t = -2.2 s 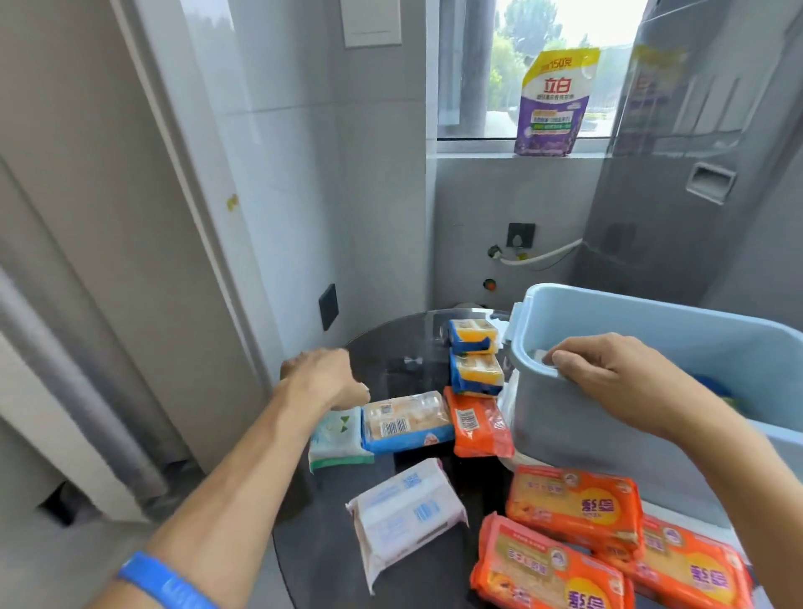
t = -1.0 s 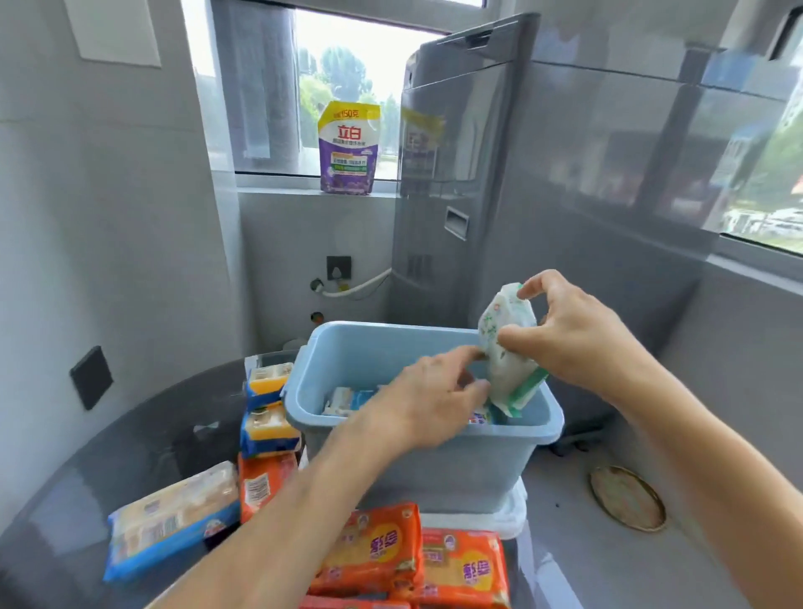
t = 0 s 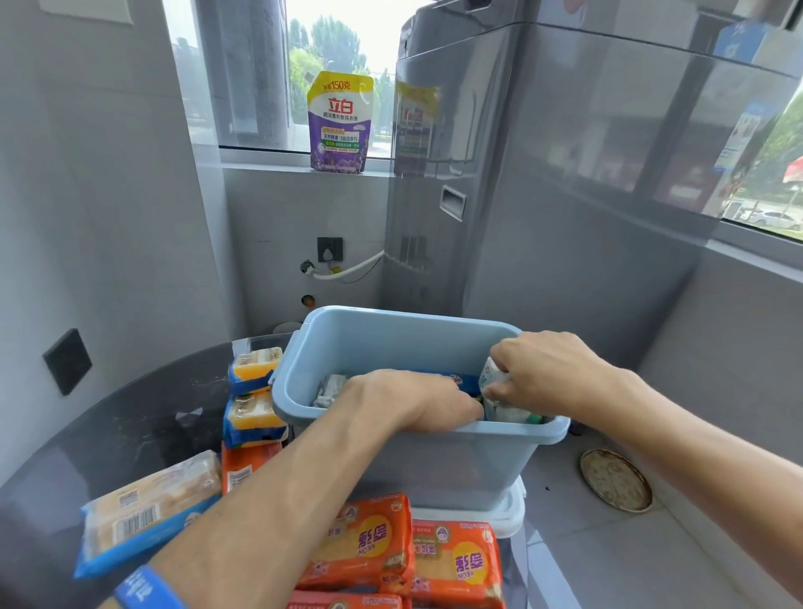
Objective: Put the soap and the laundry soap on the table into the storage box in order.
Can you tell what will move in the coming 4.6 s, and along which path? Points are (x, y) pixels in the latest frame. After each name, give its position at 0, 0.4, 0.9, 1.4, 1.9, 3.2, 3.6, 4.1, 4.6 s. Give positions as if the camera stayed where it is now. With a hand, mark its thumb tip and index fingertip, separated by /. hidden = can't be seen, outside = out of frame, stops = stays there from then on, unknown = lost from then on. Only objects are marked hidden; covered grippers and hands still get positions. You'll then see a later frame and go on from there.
white and green soap pack: (504, 392) (499, 382) (474, 359) (481, 366) (488, 374) stops
orange laundry soap bar: (248, 465) (248, 465) (248, 465) (248, 465) (248, 465) (190, 445) (183, 325) (364, 347) (349, 355)
orange laundry soap bar: (355, 541) (355, 541) (355, 541) (355, 541) (355, 541) (355, 476) (480, 304) (473, 307) (437, 315)
left hand: (471, 407)/(445, 417) (452, 410)/(378, 420) (376, 419)/(342, 423) (356, 413)/(331, 414) (260, 489)/(255, 425) (174, 429)/(219, 413) (159, 330)/(203, 292) (355, 345)/(356, 320) (330, 348)/(333, 329)
right hand: (486, 379)/(518, 373) (487, 358)/(499, 359) (471, 353)/(491, 357) (434, 345)/(435, 352) (306, 476)/(305, 477) (347, 471)/(302, 467) (463, 300)/(445, 281) (457, 295)/(455, 282) (432, 305)/(405, 279)

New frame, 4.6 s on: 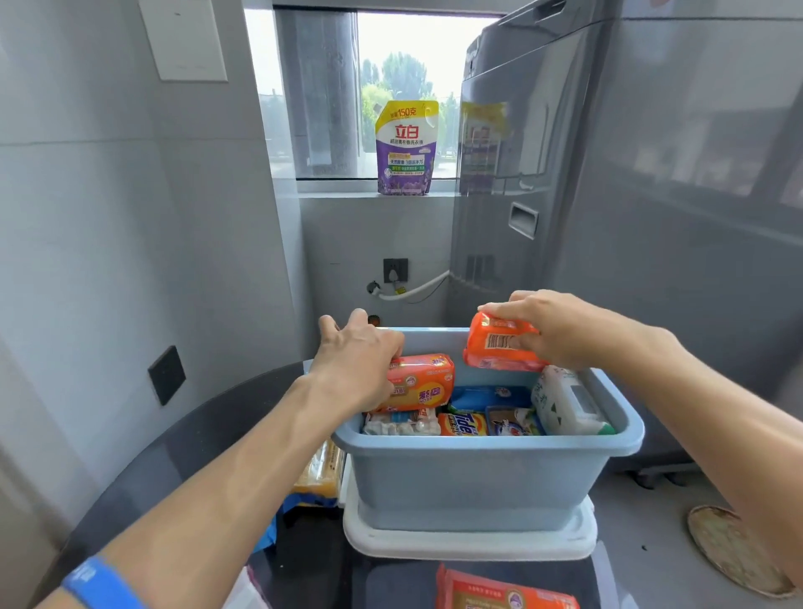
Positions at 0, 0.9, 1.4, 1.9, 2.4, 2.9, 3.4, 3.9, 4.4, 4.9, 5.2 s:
orange laundry soap bar: (412, 383) (414, 376) (419, 361) stops
orange laundry soap bar: (507, 342) (496, 374) (499, 374) (476, 371) stops
orange laundry soap bar: outside outside outside outside outside (279, 451) (409, 378) (411, 400) (405, 402) stops
orange laundry soap bar: (506, 595) (506, 595) (506, 595) (506, 595) outside (535, 565) (577, 422) (585, 387) (488, 382) (481, 396) (487, 399)
left hand: (392, 374)/(396, 354) (383, 377)/(401, 319) (360, 379)/(364, 352) (348, 438)/(348, 430) outside (272, 421)/(345, 443) (422, 368)/(422, 343) (413, 403)/(426, 363) (387, 398)/(391, 387) (383, 392)/(390, 379) (383, 387)/(405, 377)
right hand: (502, 332)/(472, 303) (514, 363)/(495, 353) (520, 345)/(509, 343) (493, 482)/(482, 467) outside/(481, 570) (537, 598)/(469, 556) (614, 417)/(549, 387) (601, 381)/(595, 330) (492, 386)/(471, 359) (480, 386)/(457, 367) (504, 378)/(500, 380)

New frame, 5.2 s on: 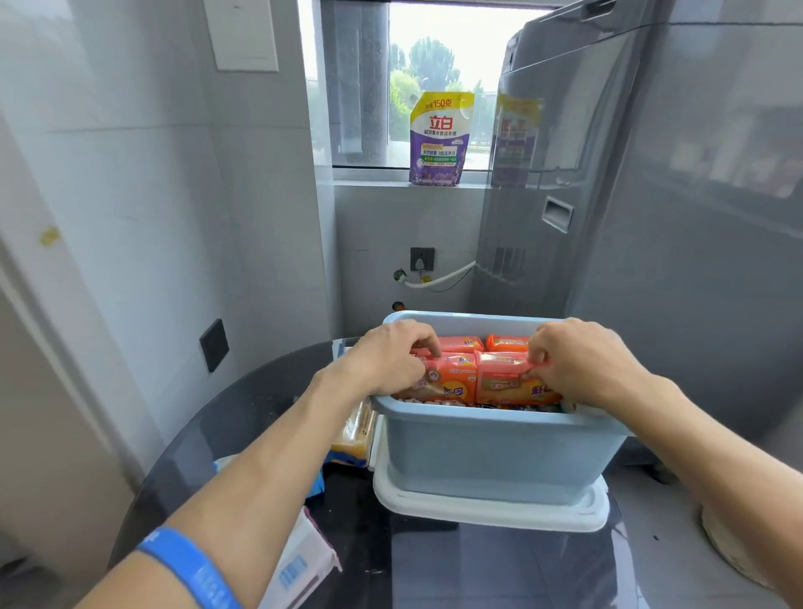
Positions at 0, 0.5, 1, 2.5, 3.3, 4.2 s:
orange laundry soap bar: (437, 378) (415, 381) stops
yellow soap bar in blue-edged wrapper: (350, 371) (350, 371) (350, 371) (323, 380) (249, 319) (449, 381)
blue and yellow soap bar: (354, 436) (354, 436) (354, 436) (323, 449) (318, 445) (523, 357)
beige soap bar in blue wrapper: (257, 475) (257, 475) (247, 492) (237, 515) stops
white rose soap pack: (296, 563) (296, 563) (286, 608) (353, 584) stops
left hand: (422, 363)/(442, 355) (285, 461)/(288, 417) (274, 507)/(281, 453) (327, 399)/(320, 365) (239, 302)/(281, 308) (446, 394)/(453, 355)
right hand: (533, 361)/(529, 363) (433, 415)/(421, 408) outside/(278, 550) (320, 494)/(325, 444) (332, 433)/(322, 449) (534, 369)/(515, 318)

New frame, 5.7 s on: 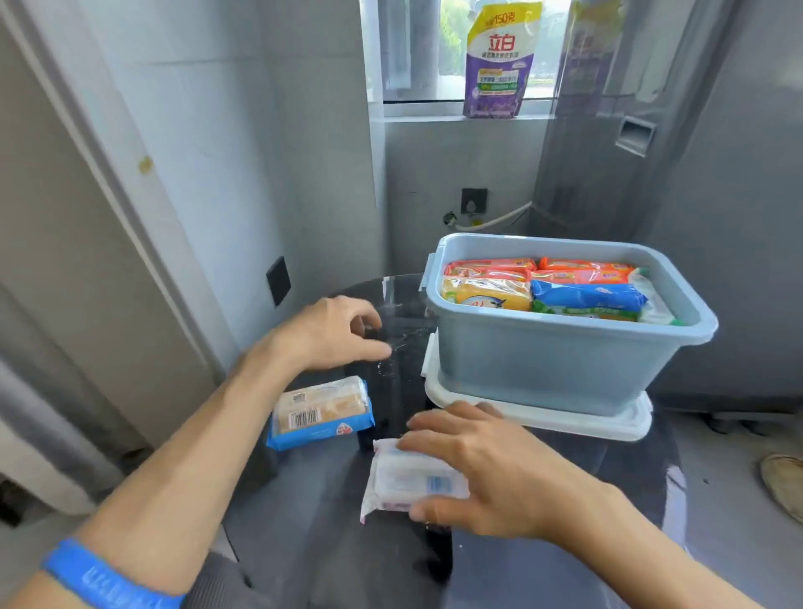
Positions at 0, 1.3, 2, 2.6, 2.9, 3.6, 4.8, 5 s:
beige soap bar in blue wrapper: (321, 412) (524, 281) (510, 286) (506, 297) (510, 298) hidden (318, 317) (318, 317)
white rose soap pack: (418, 478) (448, 451) (553, 399) (649, 252) (590, 290) (420, 318) stops
light blue storage box: (558, 326) (558, 326) (558, 326) (558, 326) (558, 326) (556, 316) (439, 293) (399, 327)
left hand: (382, 372)/(376, 342) (523, 312)/(521, 283) (511, 297)/(540, 271) (535, 310)/(484, 321) (536, 312)/(477, 321) (505, 290)/(477, 324) (324, 312)/(331, 294) (303, 337)/(308, 329)
right hand: (420, 513)/(401, 450) (460, 466)/(455, 416) (563, 398)/(502, 389) (624, 254)/(610, 238) (578, 304)/(562, 260) (589, 319)/(582, 341) (548, 299)/(541, 273) (503, 320)/(495, 302)

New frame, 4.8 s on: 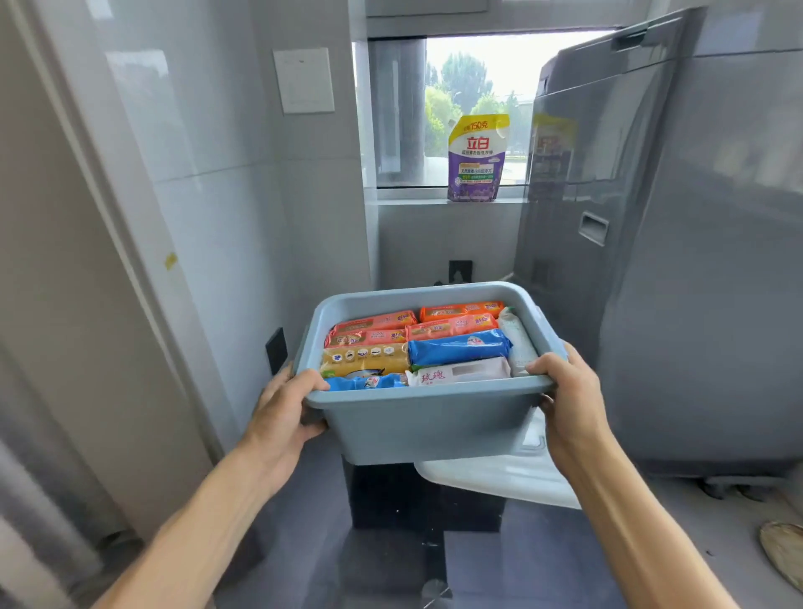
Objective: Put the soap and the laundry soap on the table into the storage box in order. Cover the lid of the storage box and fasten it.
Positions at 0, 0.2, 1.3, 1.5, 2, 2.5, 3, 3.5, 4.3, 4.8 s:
light blue storage box: (430, 377) (392, 406) (385, 400) (379, 397) (389, 403) (383, 408) (428, 397) (446, 397) (453, 396) (454, 396)
white box lid with handle: (514, 467) (514, 467) (523, 446) (542, 443) (619, 465) (450, 351) (426, 347) (446, 355) (453, 354) (454, 354)
left hand: (327, 391)/(333, 373) (307, 414)/(311, 405) (456, 402)/(449, 397) (449, 396)/(442, 393) (460, 413)/(458, 401) (283, 356)/(305, 377) (346, 351)/(370, 361) (360, 361)/(366, 364) (353, 361)/(364, 338) (350, 362)/(358, 334)
right hand: (526, 379)/(519, 354) (489, 397)/(481, 378) (507, 500)/(521, 476) (528, 485)/(538, 472) (565, 472)/(593, 444) (456, 399)/(458, 349) (444, 407)/(428, 370) (524, 361)/(523, 332) (536, 360)/(546, 372) (543, 358)/(540, 348)

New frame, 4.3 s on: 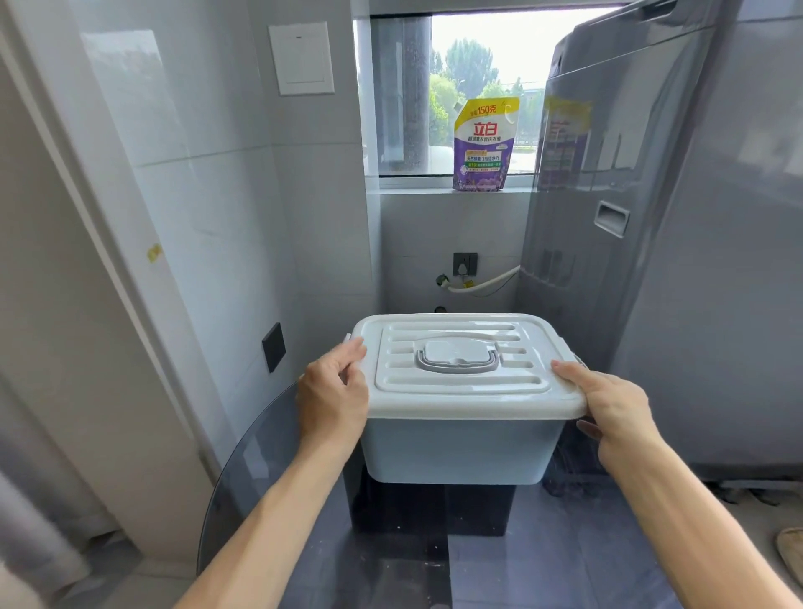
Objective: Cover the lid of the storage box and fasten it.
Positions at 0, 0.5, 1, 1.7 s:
light blue storage box: (462, 409) (461, 410) (462, 411) (437, 364)
white box lid with handle: (462, 362) (461, 361) (462, 363) (438, 324)
left hand: (350, 365)/(363, 340) (348, 366)/(356, 335) (404, 439)/(345, 358) (384, 376)/(346, 327)
right hand: (551, 364)/(562, 378) (559, 363)/(556, 352) (516, 431)/(584, 362) (480, 381)/(538, 320)

